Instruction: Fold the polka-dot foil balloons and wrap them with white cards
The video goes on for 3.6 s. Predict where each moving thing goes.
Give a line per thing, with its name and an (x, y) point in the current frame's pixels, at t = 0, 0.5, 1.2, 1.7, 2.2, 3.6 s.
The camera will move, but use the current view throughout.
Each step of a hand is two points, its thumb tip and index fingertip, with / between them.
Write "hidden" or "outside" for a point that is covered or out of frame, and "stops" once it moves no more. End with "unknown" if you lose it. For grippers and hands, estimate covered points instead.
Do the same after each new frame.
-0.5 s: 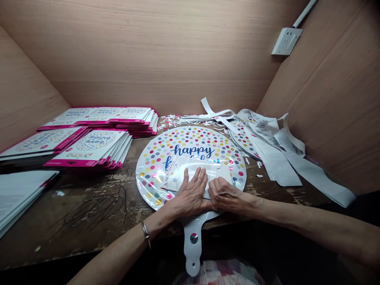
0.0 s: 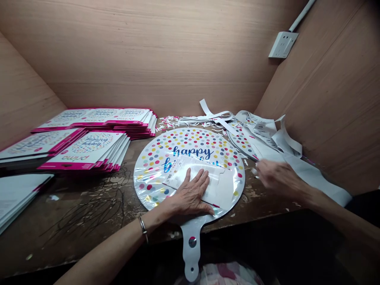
white and pink card sleeve: (199, 182) (204, 184) (203, 176) (206, 172) (209, 168) (234, 214)
thin white backing strip: (254, 171) (274, 207) stops
left hand: (214, 213)/(212, 179) (213, 220)/(213, 196) (196, 204)/(203, 202) unknown
right hand: (256, 177)/(258, 185) (233, 216)/(224, 197) (220, 192)/(220, 193) (340, 134)/(325, 125) (212, 192)/(218, 186) (269, 167)/(254, 166)

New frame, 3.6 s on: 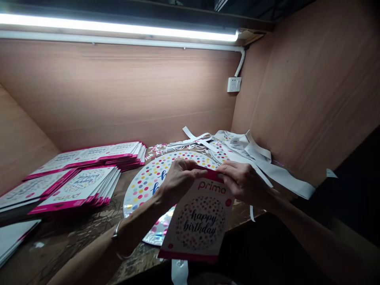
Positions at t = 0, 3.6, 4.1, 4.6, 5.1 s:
white and pink card sleeve: (199, 216) hidden (43, 169) (53, 166) (53, 166)
polka-dot foil balloon: (156, 186) (156, 186) (156, 186) (156, 186) (179, 193)

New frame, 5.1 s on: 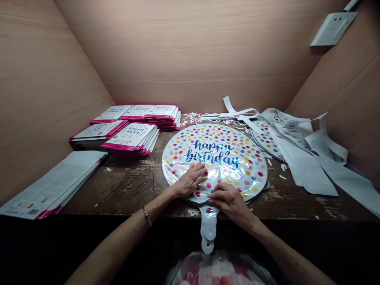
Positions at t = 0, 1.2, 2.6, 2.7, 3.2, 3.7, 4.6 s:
polka-dot foil balloon: (214, 162) (211, 157) (219, 107) (224, 80) (229, 154) (227, 176) (212, 174)
left hand: (205, 177)/(210, 174) (174, 170)/(181, 170) (170, 91)/(169, 93) (164, 56)/(157, 59) (174, 143)/(176, 142) (225, 206)/(234, 199) (207, 179)/(210, 179)
right hand: (210, 200)/(209, 201) (254, 177)/(247, 180) (275, 94)/(271, 97) (295, 61)/(290, 65) (282, 188)/(270, 183) (282, 186)/(271, 182) (181, 140)/(187, 146)

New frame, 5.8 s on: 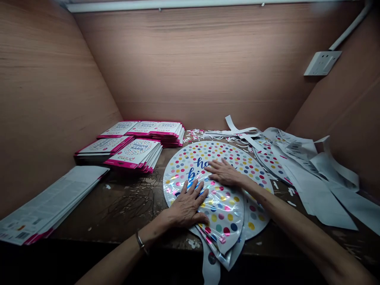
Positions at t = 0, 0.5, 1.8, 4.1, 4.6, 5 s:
polka-dot foil balloon: (217, 210) (210, 208) (213, 175) (246, 170) (292, 184) (280, 194)
white and pink card sleeve: (53, 199) (53, 199) (53, 199) (103, 175) (220, 198) (209, 197)
left hand: (210, 222)/(209, 191) (216, 266)/(229, 251) (207, 172)/(202, 176) (63, 229)/(77, 200) (234, 226)/(232, 212) (256, 228)/(243, 212)
right hand: (209, 179)/(202, 174) (215, 179)/(209, 171) (222, 176)/(221, 177) (248, 169)/(249, 166) (292, 184)/(295, 182) (282, 192)/(281, 189)

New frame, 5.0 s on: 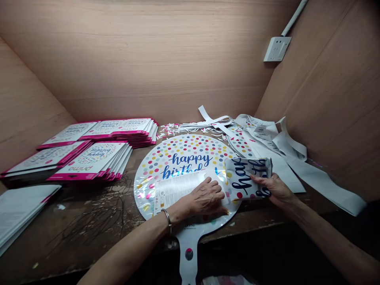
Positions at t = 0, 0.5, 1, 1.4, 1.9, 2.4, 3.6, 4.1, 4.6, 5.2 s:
polka-dot foil balloon: (246, 177) (238, 168) (229, 187) (227, 189) (219, 187) hidden hidden hidden hidden hidden
white and pink card sleeve: (184, 194) (183, 194) (182, 196) (182, 195) (181, 197) (176, 187) (175, 186) (174, 185) (178, 187) (192, 194)
left hand: (228, 214)/(217, 202) (231, 210)/(214, 200) (232, 214)/(215, 205) (230, 211)/(214, 205) (226, 208)/(219, 205) (205, 196)/(205, 192) (167, 193)/(172, 179) (160, 182)/(163, 172) (168, 187)/(170, 176) (210, 216)/(206, 195)
right hand: (248, 176)/(248, 172) (238, 166)/(239, 163) (229, 190)/(230, 181) (229, 193)/(226, 181) (222, 191)/(212, 185) (203, 192)/(196, 187) unknown

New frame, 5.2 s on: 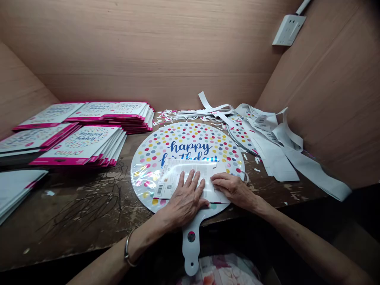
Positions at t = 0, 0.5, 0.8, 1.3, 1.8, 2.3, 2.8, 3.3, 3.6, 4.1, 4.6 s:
white and pink card sleeve: (191, 181) (191, 182) (191, 181) (194, 181) (206, 186) (204, 183) (201, 175) (203, 176) (202, 173) (201, 193) (203, 203)
left hand: (209, 202)/(206, 183) (214, 211)/(208, 183) stops
right hand: (216, 184)/(210, 187) (215, 185)/(212, 188) (216, 188)/(215, 190) (234, 171)/(231, 176) (241, 224)/(231, 208) (229, 208)/(226, 209) (216, 190)/(221, 190) (224, 198)/(221, 202) (219, 187)/(222, 188) (228, 232)/(213, 224) (230, 246)/(214, 234)

